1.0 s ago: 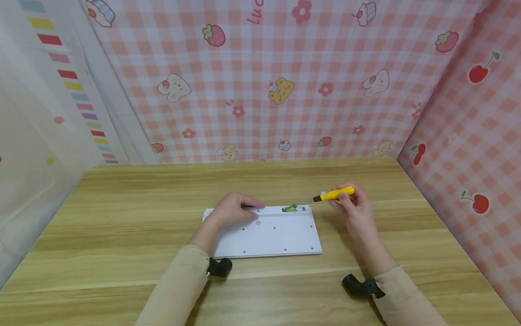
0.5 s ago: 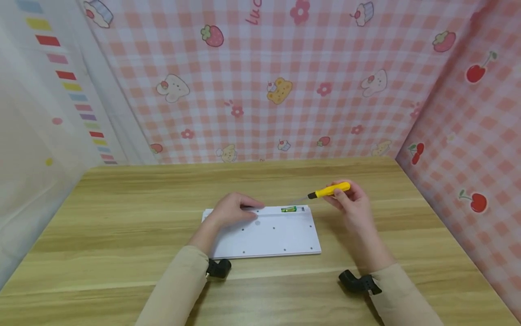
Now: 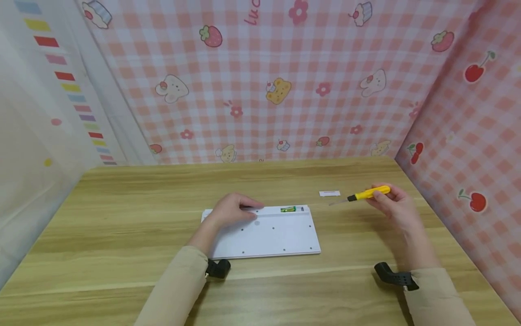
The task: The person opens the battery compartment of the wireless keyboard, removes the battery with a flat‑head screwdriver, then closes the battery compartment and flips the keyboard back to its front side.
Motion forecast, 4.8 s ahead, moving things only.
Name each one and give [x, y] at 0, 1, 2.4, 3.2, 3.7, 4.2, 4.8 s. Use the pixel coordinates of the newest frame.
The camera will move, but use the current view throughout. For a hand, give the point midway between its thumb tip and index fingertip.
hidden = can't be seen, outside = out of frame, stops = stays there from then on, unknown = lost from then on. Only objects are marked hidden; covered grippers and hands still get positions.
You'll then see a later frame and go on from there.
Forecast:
yellow-handled screwdriver: [363, 195] [382, 217] stops
green battery: [288, 209] [288, 209] [288, 209] [288, 209] [288, 210] [292, 208] [290, 184]
right hand: [366, 188] [382, 211] [335, 200] [288, 205] [287, 206] [293, 203] [290, 182]

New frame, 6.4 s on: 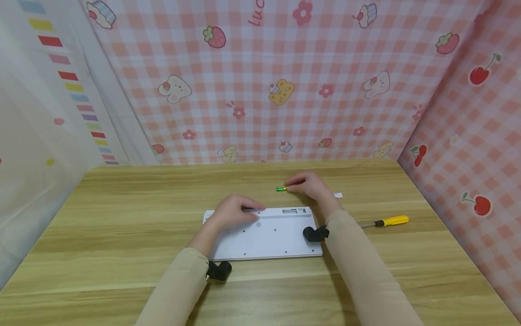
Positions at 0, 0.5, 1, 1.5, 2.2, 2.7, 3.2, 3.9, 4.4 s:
white battery cover: [336, 195] [336, 195] [336, 195] [331, 195] [332, 196] [330, 196] [304, 203] [293, 210] [293, 211]
right hand: [284, 184] [306, 184] [323, 190] [324, 193] [326, 193] [325, 192] [301, 198] [290, 205] [289, 207]

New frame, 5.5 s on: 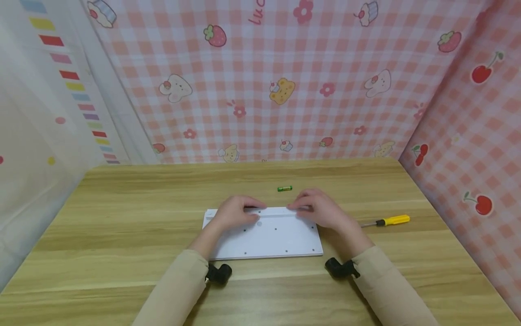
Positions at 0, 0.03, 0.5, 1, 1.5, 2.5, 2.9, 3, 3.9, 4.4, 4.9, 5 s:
white wireless keyboard: [262, 233] [262, 233] [262, 233] [262, 233] [261, 233] [266, 210] [273, 195] [274, 191] [285, 178] [288, 181] [285, 185] [283, 187]
left hand: [261, 210] [262, 211] [281, 222] [296, 228] [309, 231] [316, 201] [311, 171] [308, 166] [287, 139] [271, 145] [243, 166] [239, 173]
right hand: [290, 209] [290, 209] [301, 208] [311, 212] [320, 216] [323, 207] [311, 201] [308, 201] [300, 202] [306, 202] [325, 194] [327, 193]

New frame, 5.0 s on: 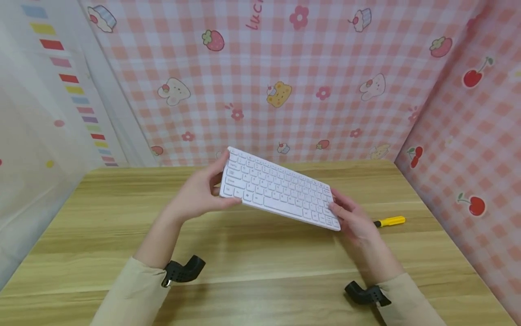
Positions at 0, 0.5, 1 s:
white wireless keyboard: [280, 188] [268, 213] hidden
left hand: [236, 174] [217, 210] unknown

